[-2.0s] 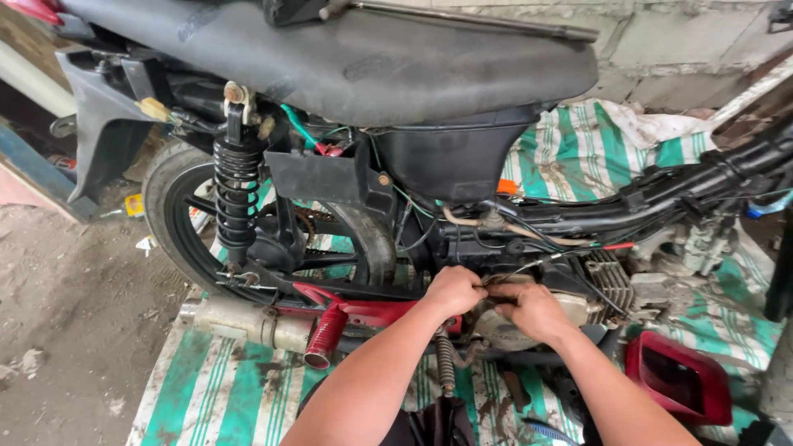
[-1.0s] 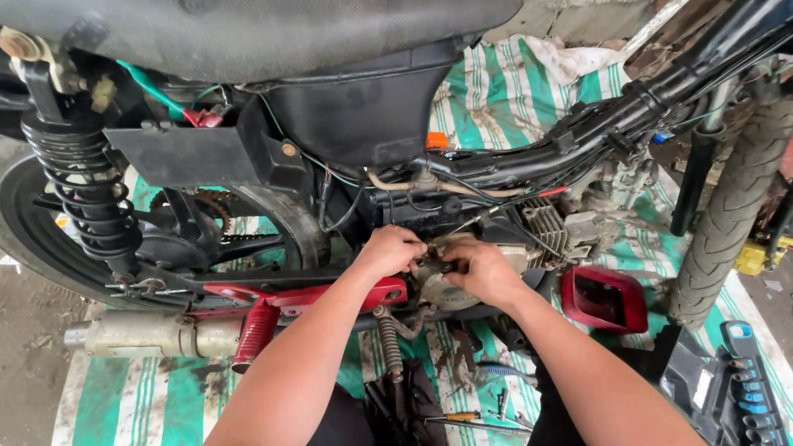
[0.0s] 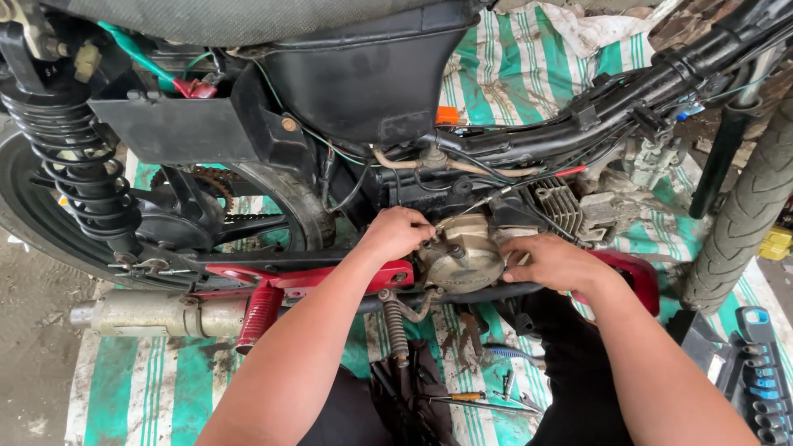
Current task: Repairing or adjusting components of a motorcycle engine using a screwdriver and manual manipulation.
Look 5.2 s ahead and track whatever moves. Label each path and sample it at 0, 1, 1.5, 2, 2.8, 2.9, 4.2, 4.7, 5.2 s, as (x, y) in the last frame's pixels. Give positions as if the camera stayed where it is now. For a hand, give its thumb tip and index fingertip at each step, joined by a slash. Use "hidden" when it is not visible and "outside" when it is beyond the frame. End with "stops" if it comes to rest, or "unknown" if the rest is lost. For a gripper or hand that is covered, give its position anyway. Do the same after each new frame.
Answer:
right hand: (506, 276)/(503, 256) (470, 268)/(463, 245) (471, 271)/(465, 247) (468, 272)/(464, 248) (453, 262)/(456, 243) stops

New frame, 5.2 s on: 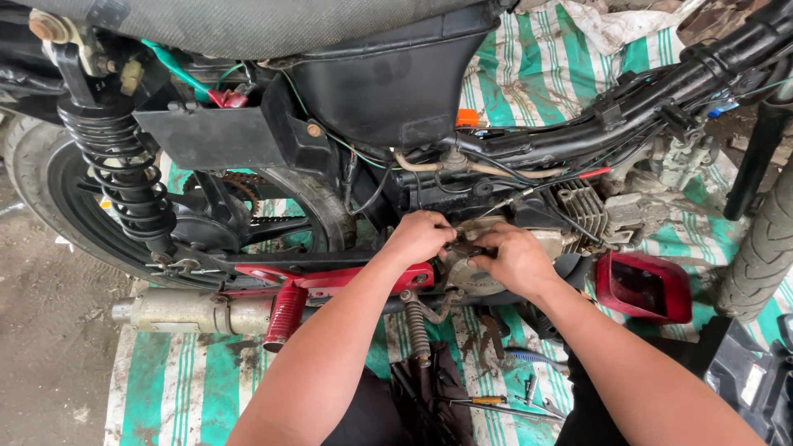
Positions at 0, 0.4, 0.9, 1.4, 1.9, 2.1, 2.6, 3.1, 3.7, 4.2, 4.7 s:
left hand: (460, 234)/(460, 234) (462, 238)/(462, 234) (456, 258)/(459, 235) (465, 233)/(462, 234) (460, 240)/(460, 236) (454, 261)/(459, 233) (456, 264)/(457, 235) (463, 237)/(461, 234) (456, 229)/(457, 229) (453, 227)/(455, 228) (454, 218)/(452, 219)

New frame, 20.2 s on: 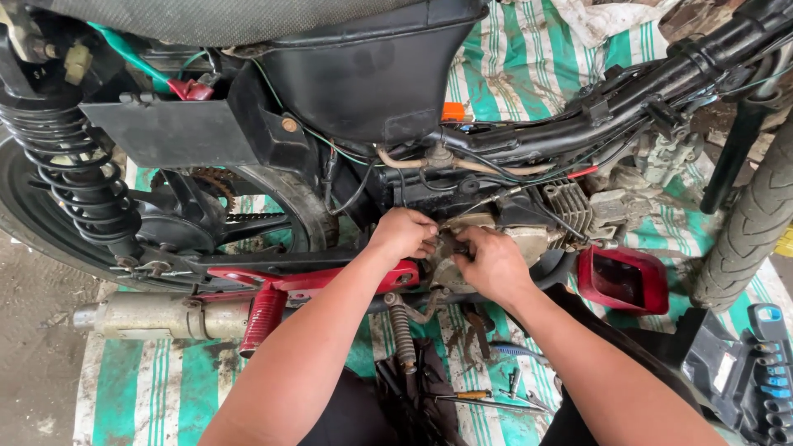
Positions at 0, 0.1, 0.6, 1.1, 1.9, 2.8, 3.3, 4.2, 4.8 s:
clutch cable with metal adjuster: (506, 193) (505, 192) (508, 192) (508, 192) (529, 186) (514, 207) (513, 194) stops
right hand: (457, 260)/(458, 242) (458, 261)/(458, 242) (452, 223)/(449, 225) (464, 222)/(446, 215) (530, 180)/(530, 182) (511, 204)/(515, 198) (489, 205)/(496, 197) (483, 200)/(494, 189) (485, 201)/(497, 190)

